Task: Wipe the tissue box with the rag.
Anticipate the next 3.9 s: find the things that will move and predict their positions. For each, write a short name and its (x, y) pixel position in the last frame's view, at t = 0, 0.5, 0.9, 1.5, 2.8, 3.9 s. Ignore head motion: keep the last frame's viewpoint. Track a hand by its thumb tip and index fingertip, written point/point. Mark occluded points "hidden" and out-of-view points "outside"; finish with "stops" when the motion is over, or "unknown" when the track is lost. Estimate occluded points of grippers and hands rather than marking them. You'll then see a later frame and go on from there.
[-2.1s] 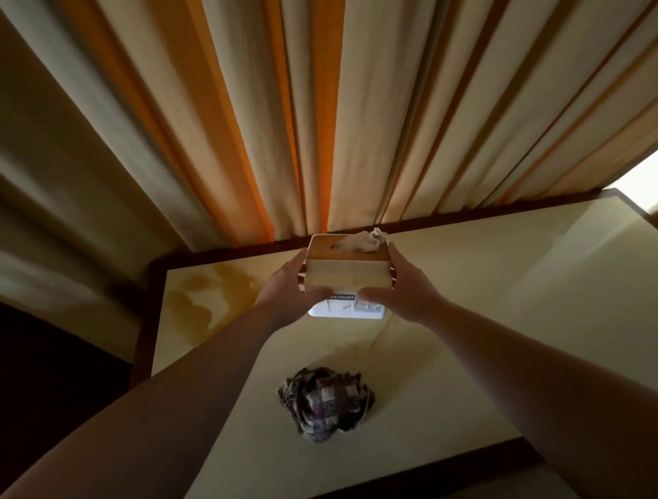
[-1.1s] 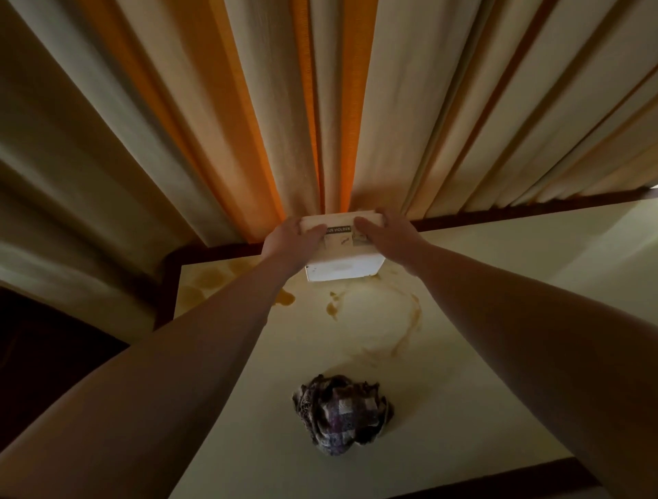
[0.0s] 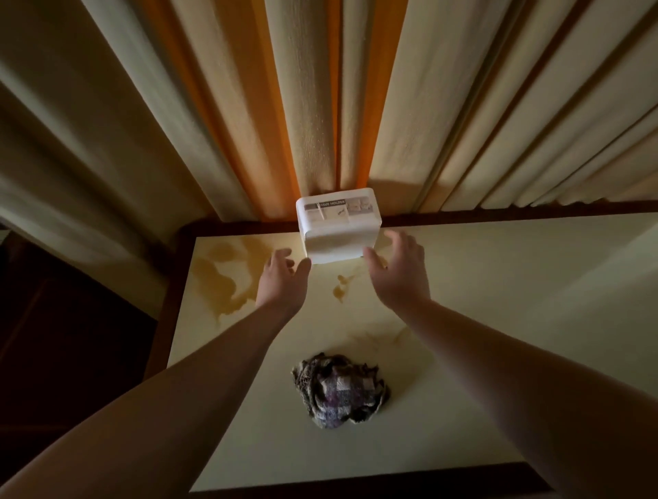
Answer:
dark checkered rag: (340, 390) (321, 390) (341, 340) (347, 345) (384, 226) (370, 246)
left hand: (307, 259)/(290, 251) (293, 342)/(299, 327) (307, 300)/(310, 285) (313, 261)/(317, 247) (338, 243)/(378, 188) (348, 244)/(371, 180)
right hand: (368, 248)/(386, 234) (319, 428)/(310, 380) (343, 347)/(347, 319) (357, 359)/(339, 324) (391, 209)/(390, 213) (382, 226)/(371, 223)

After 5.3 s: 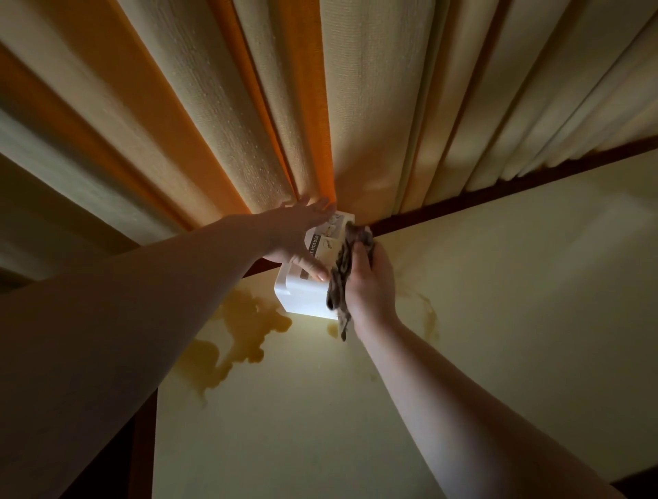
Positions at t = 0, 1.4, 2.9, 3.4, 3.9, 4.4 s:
white tissue box with wooden lid: (314, 268) (317, 266) (317, 267) (325, 259) (325, 260) (325, 270)
dark checkered rag: (347, 273) (351, 283) (348, 317) (354, 354) (351, 405) (362, 412)
left hand: (332, 278)/(334, 198) (332, 276)/(335, 197) (327, 281)/(339, 199) (328, 286)/(320, 234) (331, 297)/(294, 255) (309, 269)/(277, 258)
right hand: (359, 245)/(350, 242) (355, 265)/(342, 265) (347, 292)/(343, 307) (344, 347)/(340, 330) (333, 396)/(333, 348) (350, 240)/(364, 221)

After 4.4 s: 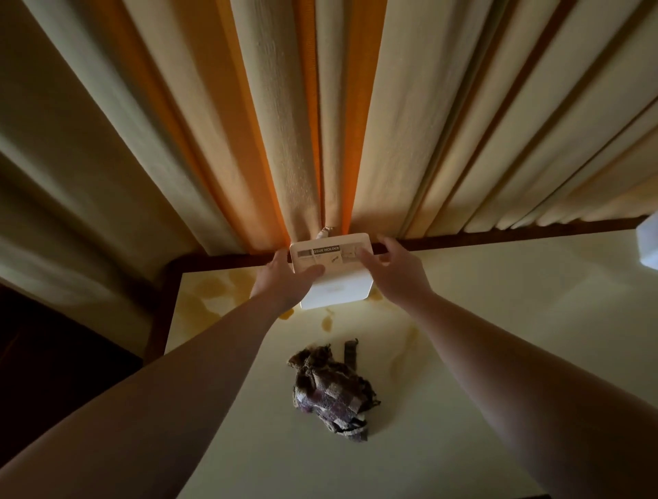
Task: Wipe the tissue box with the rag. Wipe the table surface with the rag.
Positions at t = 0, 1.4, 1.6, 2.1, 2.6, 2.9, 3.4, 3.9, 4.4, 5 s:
white tissue box with wooden lid: (333, 270) (453, 275) (461, 273) stops
dark checkered rag: (333, 393) (333, 393) (333, 393) (333, 393) (321, 372) (396, 352) (322, 322) (380, 305) (340, 348) (312, 332)
left hand: (321, 265)/(294, 252) (433, 314)/(425, 267) (431, 315)/(425, 269) (364, 309)/(368, 292) (285, 365)/(289, 344) (300, 388)/(299, 364) stops
right hand: (359, 248)/(373, 236) (465, 324)/(500, 296) (466, 324)/(502, 300) (401, 338)/(409, 317) (324, 412)/(313, 387) (393, 362)/(394, 337) (331, 336)/(326, 323) (376, 308)/(381, 296) (358, 365)/(346, 349) (327, 356)/(317, 341)

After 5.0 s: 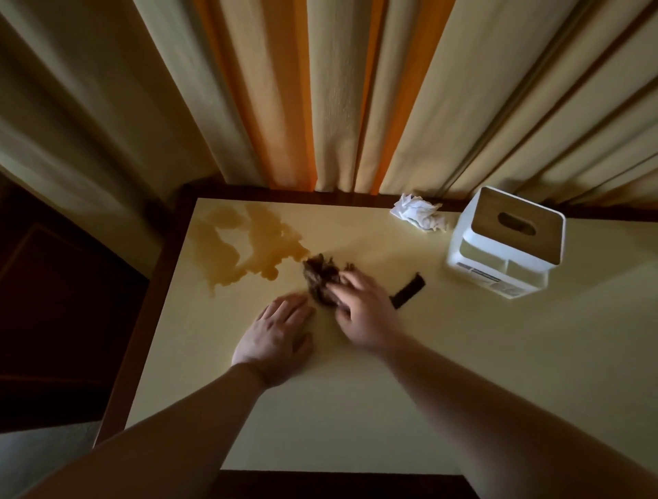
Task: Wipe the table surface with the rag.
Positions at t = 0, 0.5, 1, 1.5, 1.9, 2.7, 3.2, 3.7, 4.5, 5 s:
dark checkered rag: (327, 281) (395, 268) (349, 319) (279, 268) (307, 274) (294, 273) (218, 239) (274, 221) (246, 232) (159, 257)
left hand: (308, 334)/(308, 309) (309, 334)/(307, 310) (306, 334)/(307, 312) (215, 312)/(156, 279) (213, 309)/(156, 276) (210, 309)/(155, 277) (212, 310)/(155, 275) (212, 308)/(154, 274) (211, 308)/(154, 272) (208, 309)/(149, 271)
right hand: (341, 307)/(331, 291) (397, 273)/(400, 258) (369, 344)/(359, 322) (286, 274)/(284, 254) (319, 289)/(323, 272) (309, 282)/(305, 264) (229, 246)/(226, 235) (281, 223)/(283, 214) (257, 237)/(258, 226) (173, 261)/(164, 254)

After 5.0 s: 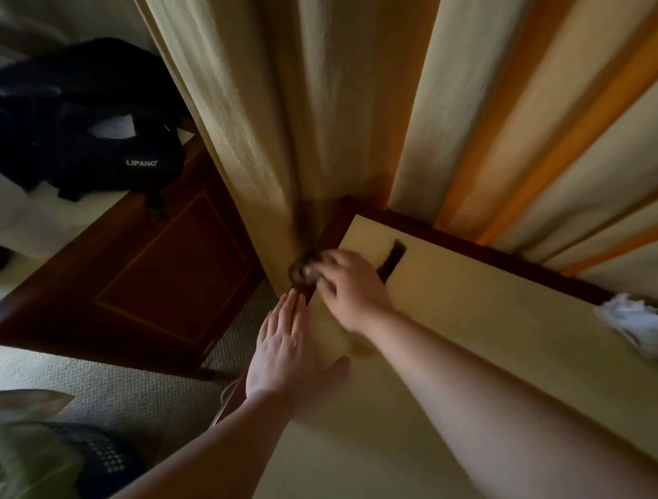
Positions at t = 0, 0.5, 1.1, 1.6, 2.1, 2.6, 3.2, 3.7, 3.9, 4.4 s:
dark checkered rag: (313, 272) (415, 260) (345, 341) (375, 286) (370, 322) (319, 318) (365, 223) (326, 376) (385, 378) (352, 304)
left hand: (350, 353)/(300, 284) (352, 351)/(299, 284) (358, 362)/(299, 289) (344, 341)/(300, 290) (330, 346)/(296, 289) (307, 342)/(288, 297) (311, 352)/(287, 295) (309, 351)/(293, 300) (316, 351)/(296, 302) (315, 349)/(295, 304)
right hand: (322, 279)/(313, 267) (423, 265)/(424, 248) (368, 381)/(357, 360) (384, 295)/(383, 278) (386, 335)/(381, 311) (323, 350)/(318, 334) (359, 224)/(363, 212) (332, 418)/(320, 389) (410, 407)/(404, 380) (360, 327)/(359, 303)

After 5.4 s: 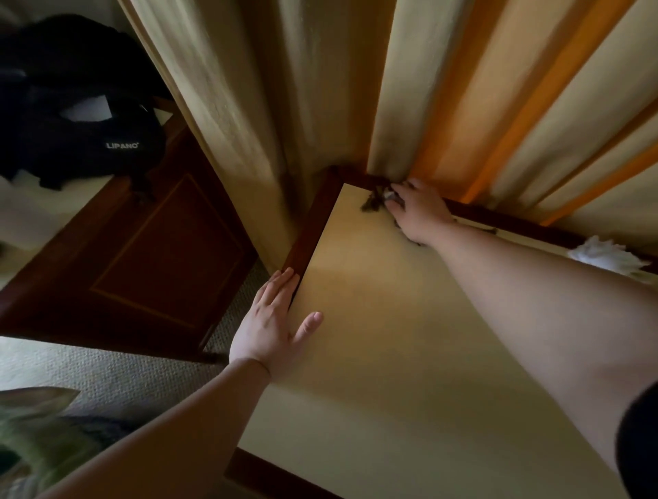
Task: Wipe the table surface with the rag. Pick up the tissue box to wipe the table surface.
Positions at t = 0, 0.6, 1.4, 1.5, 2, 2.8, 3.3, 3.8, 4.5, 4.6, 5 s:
white tissue box with wooden lid: outside outside outside outside outside outside (604, 293) (448, 246) (378, 213) (380, 212) (386, 208)
dark checkered rag: (382, 200) (334, 277) (408, 374) stops
left hand: (320, 309)/(294, 271) (320, 310)/(293, 272) (375, 318)/(339, 269) (412, 321)/(376, 268) (638, 369)/(608, 290) outside (607, 341)/(646, 269) (437, 292)/(448, 231) (371, 265)/(341, 202) (371, 264)/(337, 204) (424, 261)/(414, 215)
right hand: (386, 199)/(393, 185) (350, 311)/(345, 286) (449, 366)/(447, 319) (486, 355)/(483, 315) outside outside outside (463, 299)/(514, 221) (407, 253)/(427, 179) (408, 254)/(428, 179) (474, 246)/(482, 220)

